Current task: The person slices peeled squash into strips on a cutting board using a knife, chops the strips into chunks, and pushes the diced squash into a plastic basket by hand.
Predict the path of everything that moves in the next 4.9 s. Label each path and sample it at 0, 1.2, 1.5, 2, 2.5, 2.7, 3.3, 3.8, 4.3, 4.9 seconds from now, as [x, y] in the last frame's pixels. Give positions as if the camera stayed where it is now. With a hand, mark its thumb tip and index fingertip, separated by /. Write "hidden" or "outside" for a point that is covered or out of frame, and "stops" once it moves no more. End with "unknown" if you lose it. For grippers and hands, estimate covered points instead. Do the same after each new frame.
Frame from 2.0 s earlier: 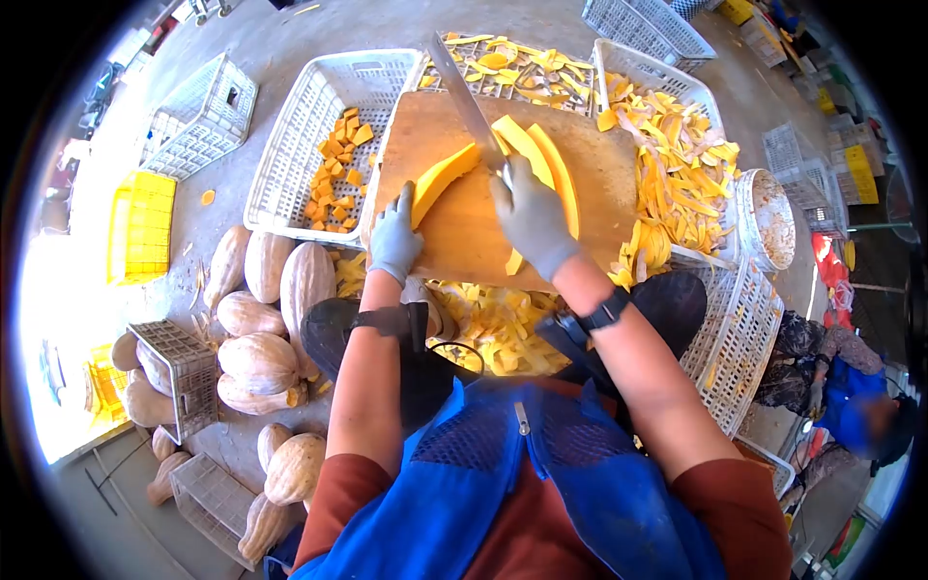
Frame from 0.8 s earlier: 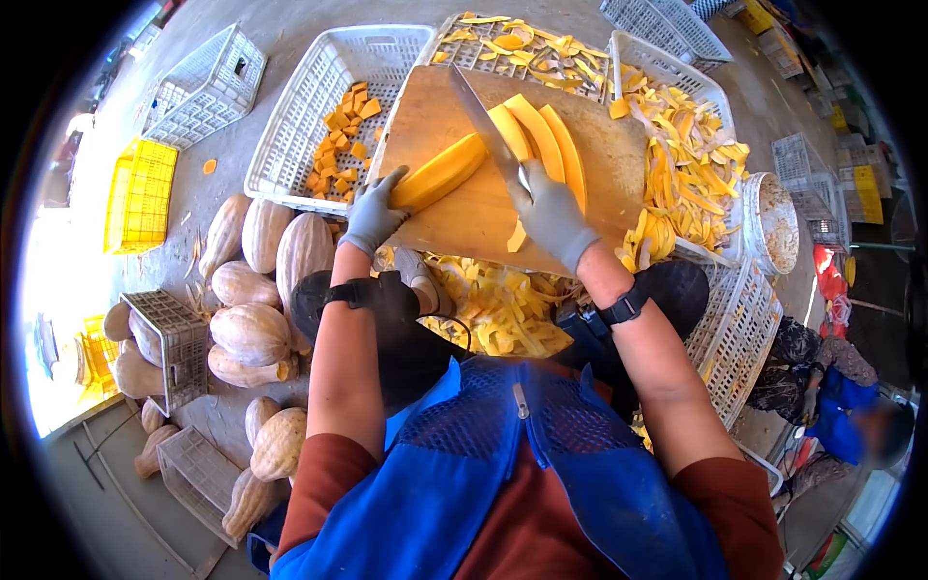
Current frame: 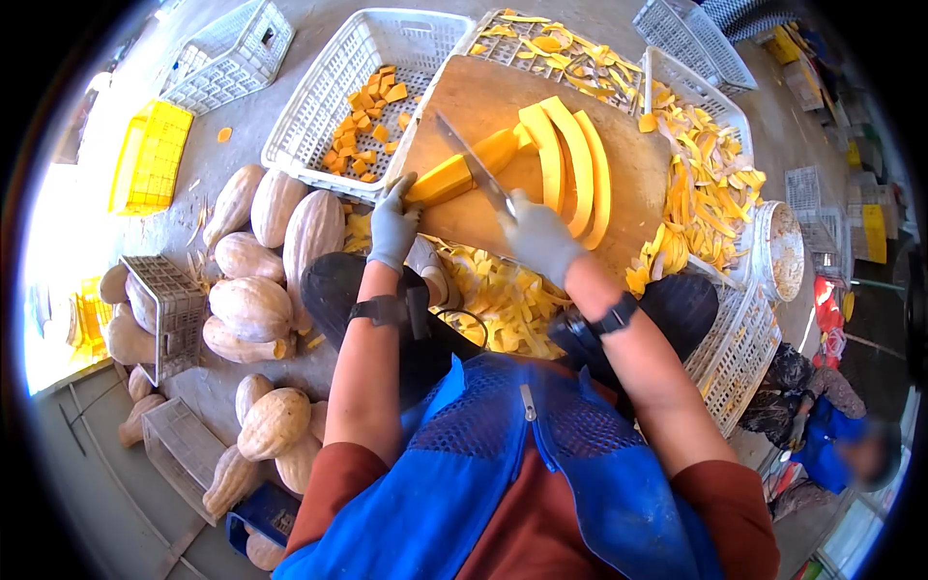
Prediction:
steel cleaver: [476, 167] [525, 182] [521, 189] [442, 185] [499, 169] [474, 161] [450, 170] [536, 168] [526, 157] [488, 139]
peeled squash strip: [464, 168] [456, 166] [459, 160] [464, 165] [476, 159] [469, 160] [484, 152] [500, 143] [484, 158] [483, 160]
left hand: [414, 205]/[410, 176] [395, 176]/[381, 149] [416, 180]/[429, 143] [437, 220]/[421, 202] [431, 174]/[437, 138] [435, 193]/[419, 170] [431, 170]/[411, 158] [492, 170]/[480, 132] [465, 179]/[454, 157] [470, 145]/[461, 130]
right hand: [503, 211]/[513, 207] [537, 249]/[543, 241] [533, 251]/[538, 246] [468, 247]/[480, 236] [510, 235]/[520, 229] [491, 229]/[503, 223] [471, 223]/[484, 220] [535, 228]/[544, 225] [528, 218]/[539, 218] [505, 189]/[518, 191]

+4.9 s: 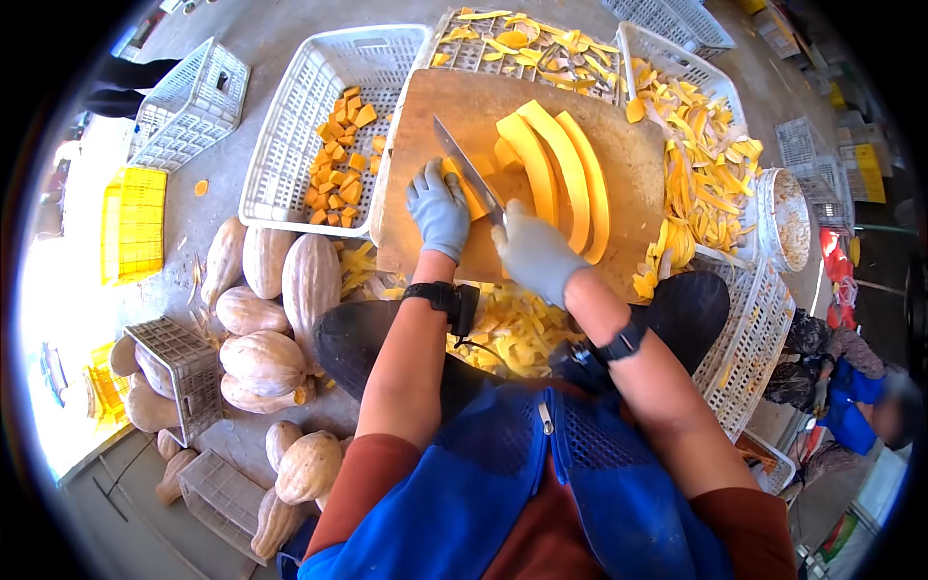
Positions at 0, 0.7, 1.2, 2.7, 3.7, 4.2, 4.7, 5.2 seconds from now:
steel cleaver: [468, 171] [469, 170] [617, 159] [616, 194] [508, 161] [477, 194] [456, 196] [456, 218]
peeled squash strip: [538, 168] [538, 168] [538, 168] [511, 161] [467, 196] [467, 204] [463, 207] [481, 193]
left hand: [450, 175]/[438, 160] [395, 150]/[429, 128] [476, 178]/[435, 145] [498, 210]/[494, 165] [413, 226]/[416, 199] [433, 236]/[427, 213] [431, 248]/[423, 230] [430, 245]/[416, 222]
right hand: [496, 226]/[511, 223] [520, 215]/[523, 236] [636, 218]/[631, 224] [621, 276]/[626, 275] [533, 232]/[543, 225] [504, 243]/[514, 233] [493, 262]/[505, 253] [491, 277]/[501, 268]

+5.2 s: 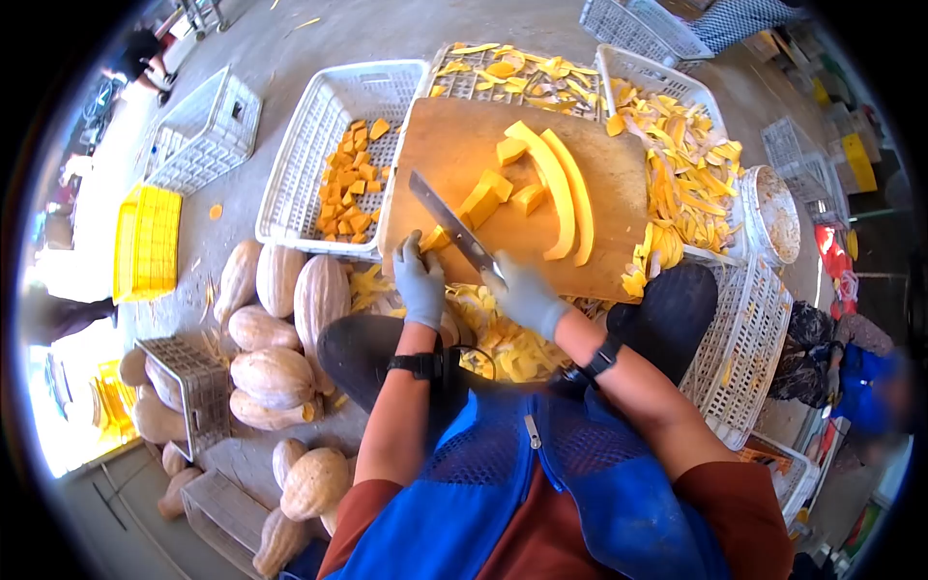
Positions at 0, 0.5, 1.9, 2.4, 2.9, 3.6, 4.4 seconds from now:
steel cleaver: [452, 225] [618, 191] hidden [558, 143] [551, 155] [529, 182] [492, 212]
peeled squash strip: [476, 206] [476, 158] hidden hidden hidden hidden hidden
peeled squash strip: [560, 188] [560, 188] [546, 178] [496, 203] [495, 202] [486, 209] [480, 213]
left hand: [431, 254]/[418, 233] [498, 197]/[506, 181] [545, 249]/[527, 207] [444, 244]/[441, 218] [437, 245]/[438, 218] [436, 240]/[442, 214] [445, 250]/[439, 226]
right hand: [485, 276]/[495, 269] [617, 254]/[619, 260] outside [587, 201]/[594, 194] [572, 217]/[579, 214] [554, 234]/[561, 235] [519, 257]/[529, 256]

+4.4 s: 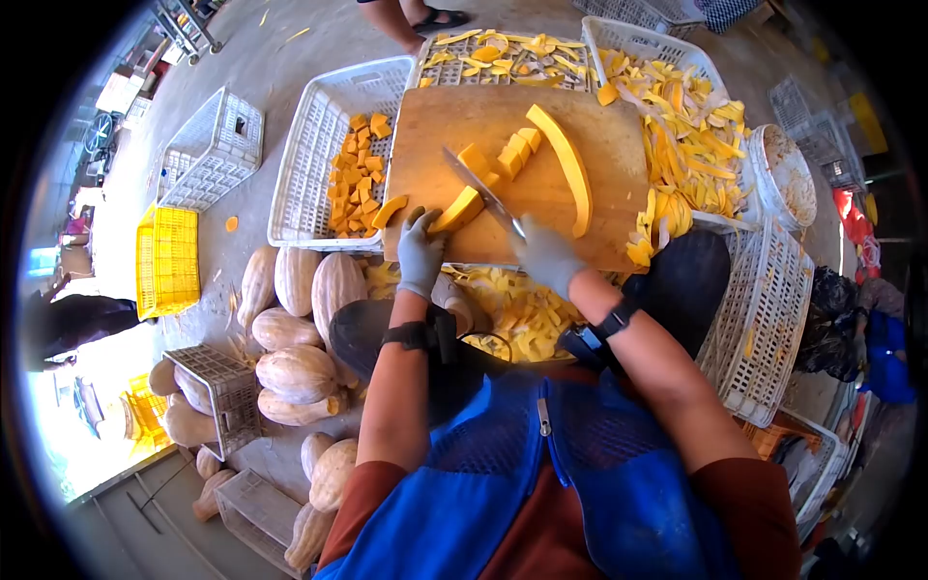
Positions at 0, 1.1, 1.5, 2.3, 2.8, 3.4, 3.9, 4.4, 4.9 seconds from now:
steel cleaver: [483, 193] [506, 173] [522, 167] [595, 215] [562, 132] [534, 141] [500, 187] [479, 193] [579, 165]
peeled squash strip: [473, 196] [487, 191] [480, 153] hidden hidden hidden hidden hidden hidden
peeled squash strip: [571, 165] [571, 165] [571, 165] [555, 155] [529, 182] [518, 186] stops
left hand: [444, 236]/[436, 213] [469, 233]/[450, 207] [493, 204]/[494, 178] [574, 211]/[542, 168] [478, 217]/[482, 184] [460, 223]/[466, 198] [455, 226]/[456, 205] [452, 232]/[444, 216] [485, 234]/[457, 201]
right hand: [515, 235]/[526, 233] [531, 245]/[541, 237] [521, 220]/[535, 207] [608, 272]/[616, 260] [580, 183]/[589, 177] [559, 212]/[570, 209] [528, 234]/[541, 230] [511, 249]/[524, 244] [578, 230]/[587, 229]

